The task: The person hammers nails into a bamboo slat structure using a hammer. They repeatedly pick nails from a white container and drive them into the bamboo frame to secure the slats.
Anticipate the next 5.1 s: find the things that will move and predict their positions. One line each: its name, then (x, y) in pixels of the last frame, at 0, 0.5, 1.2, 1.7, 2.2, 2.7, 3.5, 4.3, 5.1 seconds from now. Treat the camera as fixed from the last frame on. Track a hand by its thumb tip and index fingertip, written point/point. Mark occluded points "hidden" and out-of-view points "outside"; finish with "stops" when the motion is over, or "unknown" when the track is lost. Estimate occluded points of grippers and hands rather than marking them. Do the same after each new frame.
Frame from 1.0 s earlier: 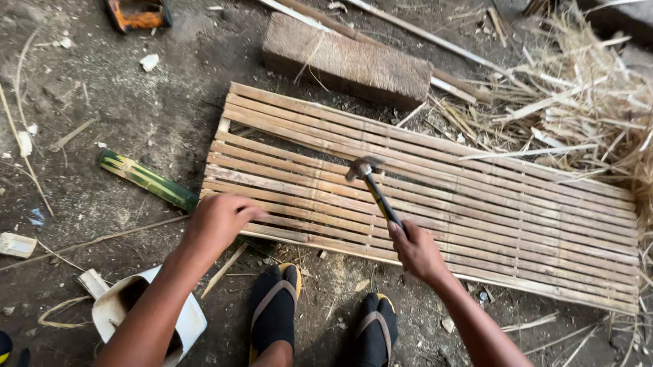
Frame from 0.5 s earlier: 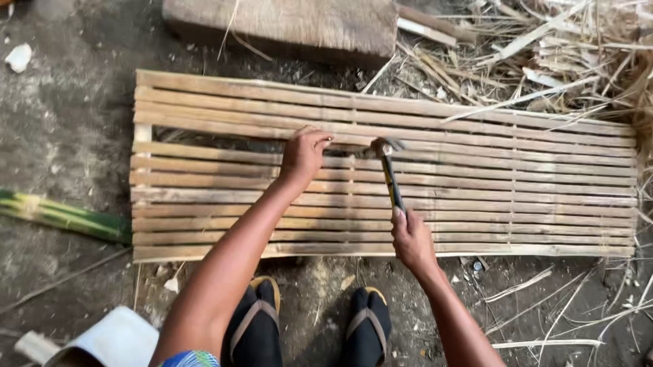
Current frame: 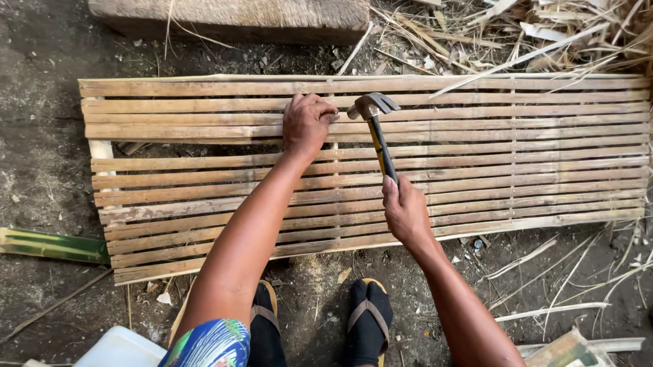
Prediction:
claw hammer with black and yellow handle: (379, 138) (370, 132) (372, 147) (373, 142) (370, 139) (406, 120) (401, 125) (305, 185) (316, 204)
left hand: (335, 115)/(334, 113) (335, 117)/(332, 119) (308, 118)/(305, 118) (314, 138)/(309, 138) (308, 111)/(300, 101) (312, 112)/(292, 96) (301, 111)/(279, 88) (143, 325)/(125, 321) (164, 267)/(153, 263)
right hand: (387, 178)/(388, 194) (381, 179)/(382, 194) (378, 183)/(380, 201) (380, 177)/(381, 198) (377, 177)/(380, 195) (402, 187)/(393, 192) (404, 179)/(395, 188) (325, 223)/(328, 239) (339, 242)/(342, 256)

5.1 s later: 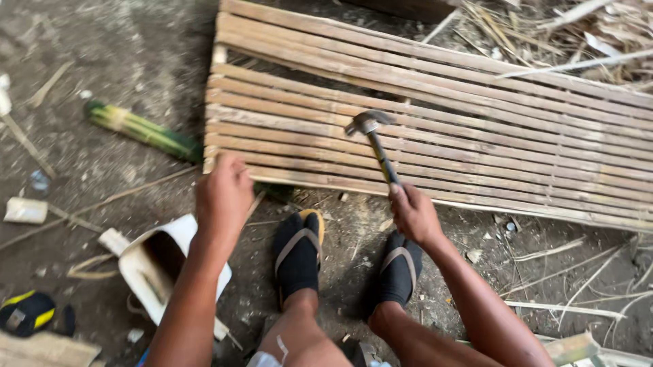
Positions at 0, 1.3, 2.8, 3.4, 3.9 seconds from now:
claw hammer with black and yellow handle: (380, 151) (445, 114) (480, 133) (447, 90) (420, 125)
left hand: (247, 169)/(239, 165) (398, 96)/(398, 92) (363, 99)/(364, 107) (373, 117)/(374, 91) (318, 154)/(319, 130)
right hand: (394, 186)/(392, 203) (443, 148)/(440, 162) (461, 163)/(447, 165) (444, 134)/(442, 148) (427, 161)/(422, 178)

